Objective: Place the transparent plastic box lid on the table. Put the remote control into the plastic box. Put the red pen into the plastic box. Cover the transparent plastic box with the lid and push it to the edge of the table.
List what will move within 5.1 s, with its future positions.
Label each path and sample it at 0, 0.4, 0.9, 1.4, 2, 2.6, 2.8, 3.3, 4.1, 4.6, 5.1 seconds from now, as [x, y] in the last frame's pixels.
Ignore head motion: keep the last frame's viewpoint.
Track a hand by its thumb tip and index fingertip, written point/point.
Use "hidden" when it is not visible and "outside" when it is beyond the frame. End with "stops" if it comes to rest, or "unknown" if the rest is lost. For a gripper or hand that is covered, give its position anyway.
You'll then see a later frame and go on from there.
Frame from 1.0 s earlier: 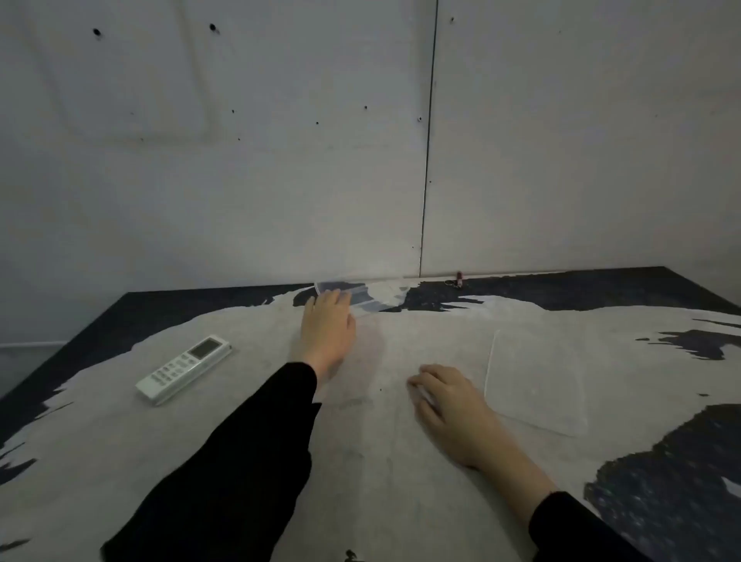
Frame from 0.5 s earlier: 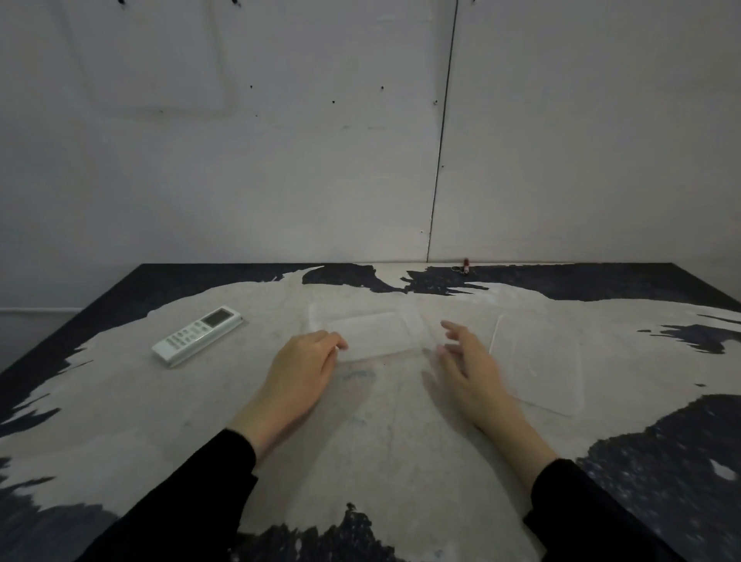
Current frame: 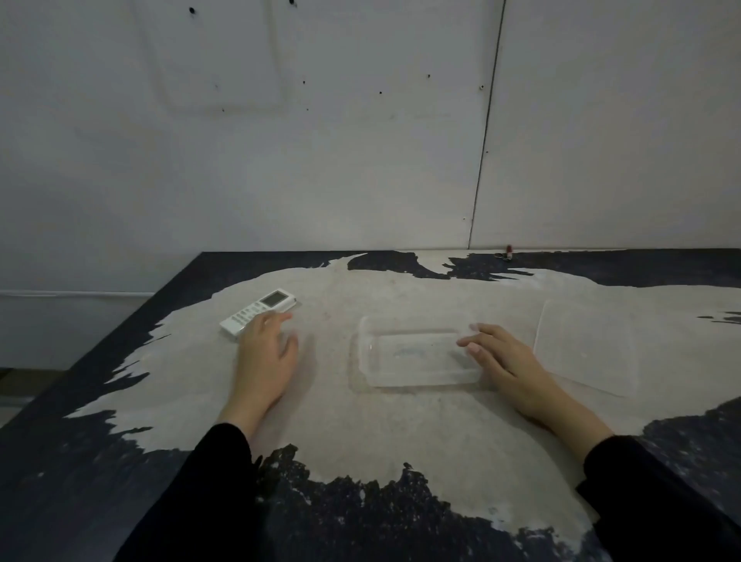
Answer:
white remote control: [259, 314] [258, 315] [355, 298] [407, 339] stops
red pen: [508, 253] [508, 253] [508, 253] [508, 253] [508, 252] [483, 254] [447, 295] [418, 349] [408, 370] stops
transparent plastic lid: [586, 348] [586, 348] [586, 348] [586, 348] [586, 348] [586, 348] [586, 348] [586, 348] [586, 348] [508, 263] [433, 329]
left hand: [293, 334]/[289, 316] [258, 336]/[238, 319] [338, 323]/[335, 302] [381, 349]/[386, 333] [381, 337]/[384, 329] [380, 339]/[382, 331] [378, 327]/[379, 313] [405, 354]/[410, 343] [383, 337]/[377, 315] [377, 336]/[375, 321] [373, 332]/[374, 325]
right hand: [471, 345]/[456, 346] [475, 346]/[458, 347] [473, 346]/[459, 341] [472, 345]/[471, 333] [511, 257]/[520, 264] [487, 258]/[486, 258] [453, 303]/[451, 294] [446, 349]/[436, 336] [529, 370]/[553, 341] [579, 268]/[549, 265] [492, 308]/[485, 309]

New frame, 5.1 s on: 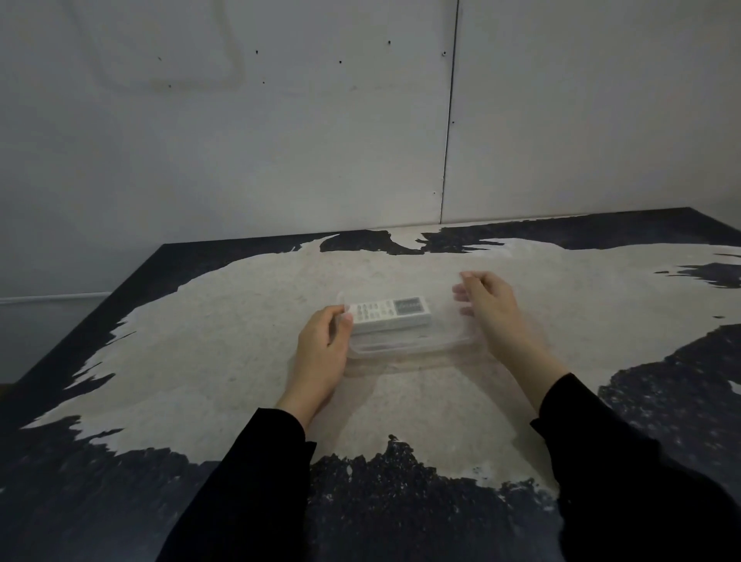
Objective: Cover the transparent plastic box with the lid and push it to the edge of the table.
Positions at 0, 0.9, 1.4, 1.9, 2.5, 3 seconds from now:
transparent plastic lid: [410, 304] [394, 312] stops
left hand: [348, 310]/[350, 304] [334, 306]/[326, 283] [381, 308]/[362, 279] [383, 310]/[362, 292] [380, 293]/[386, 283] [390, 327]/[382, 325]
right hand: [466, 278]/[459, 280] [426, 303]/[435, 282] [425, 308]/[433, 281] [404, 304]/[416, 276] [388, 301]/[393, 283] [400, 337]/[410, 321]

